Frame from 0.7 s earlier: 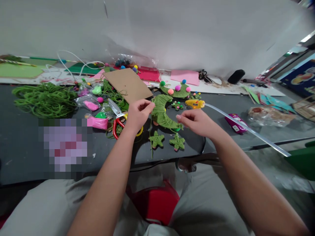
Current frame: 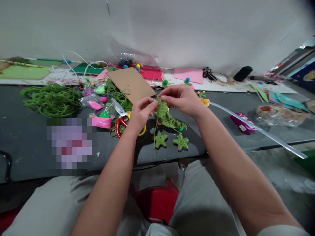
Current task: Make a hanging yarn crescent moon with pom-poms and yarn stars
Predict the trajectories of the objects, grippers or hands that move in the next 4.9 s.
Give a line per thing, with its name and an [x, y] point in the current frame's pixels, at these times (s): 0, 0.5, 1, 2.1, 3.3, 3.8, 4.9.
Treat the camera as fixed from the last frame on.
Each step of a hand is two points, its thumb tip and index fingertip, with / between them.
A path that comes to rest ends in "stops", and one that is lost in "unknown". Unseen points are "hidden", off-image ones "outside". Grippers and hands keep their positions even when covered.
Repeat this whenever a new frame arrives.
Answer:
left hand: [159, 103]/[158, 106] [159, 101]/[158, 104] [159, 103]/[157, 105] [160, 105]/[158, 104] [156, 102]/[153, 101] [157, 100]/[154, 100] [155, 103]/[154, 98]
right hand: [160, 99]/[160, 99] [159, 100]/[158, 100] [158, 101]/[158, 99] [158, 101]/[158, 100] [154, 107]/[154, 111] [155, 106]/[160, 112] [158, 106]/[161, 113]

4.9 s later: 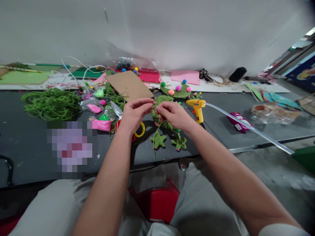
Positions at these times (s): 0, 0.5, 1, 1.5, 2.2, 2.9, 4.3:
right hand: [156, 108]/[159, 115] [156, 107]/[163, 118] [162, 106]/[165, 115] [157, 112]/[160, 116] [163, 106]/[165, 117] [161, 115]/[160, 118] [156, 122]/[158, 125]

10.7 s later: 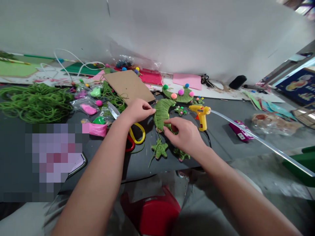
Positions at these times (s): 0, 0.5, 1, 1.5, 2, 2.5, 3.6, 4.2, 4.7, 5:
left hand: [156, 111]/[152, 115] [157, 111]/[152, 116] [158, 111]/[153, 116] [158, 111]/[152, 116] [157, 111]/[152, 116] [157, 111]/[153, 115] [157, 108]/[151, 115] [159, 110]/[153, 115] [153, 99]/[150, 109] [158, 115]/[153, 121]
right hand: [167, 128]/[164, 125] [164, 131]/[160, 128] [159, 132]/[157, 126] [159, 127]/[158, 118] [158, 127]/[157, 124] [156, 126]/[156, 123] [160, 129]/[158, 125] [160, 128]/[156, 123] [167, 128]/[168, 130] [173, 127]/[173, 131]

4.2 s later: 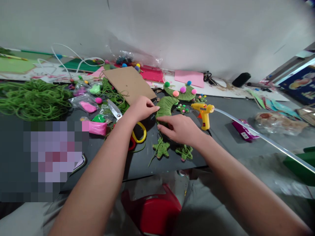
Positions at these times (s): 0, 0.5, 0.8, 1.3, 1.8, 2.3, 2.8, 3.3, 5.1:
yellow hot glue gun: [204, 111] [204, 111] [204, 111] [204, 111] [204, 111] [204, 111] [204, 111] [204, 111] [196, 156]
green yarn star: [161, 148] [161, 148] [161, 148] [161, 148] [162, 149] [162, 161] stops
left hand: [160, 108]/[154, 113] [154, 97]/[151, 106] [160, 114]/[155, 119] [162, 160]/[153, 164] [162, 151]/[154, 157] [169, 149]/[160, 159] [166, 150]/[159, 159] [167, 146]/[159, 156] [155, 165]/[155, 158]
right hand: [161, 126]/[158, 121] [169, 126]/[170, 129] [175, 126]/[175, 130] [176, 140]/[175, 143] [164, 157]/[165, 146] [166, 174]/[167, 158] [167, 174]/[168, 157] [209, 130]/[220, 138] [193, 173]/[196, 174]

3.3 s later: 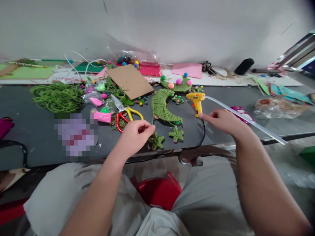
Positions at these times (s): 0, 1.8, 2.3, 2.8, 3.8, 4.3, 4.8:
yellow hot glue gun: [197, 100] [183, 135] [180, 134] [181, 135] stops
left hand: [157, 127]/[151, 135] [149, 144]/[150, 140] [158, 152]/[152, 140] [156, 153]/[150, 141] stops
right hand: [197, 115]/[210, 122] [177, 146]/[183, 151] [177, 147]/[182, 145] [179, 150]/[182, 151] [179, 154]/[178, 150] [179, 153]/[177, 150] [178, 151]/[176, 149]

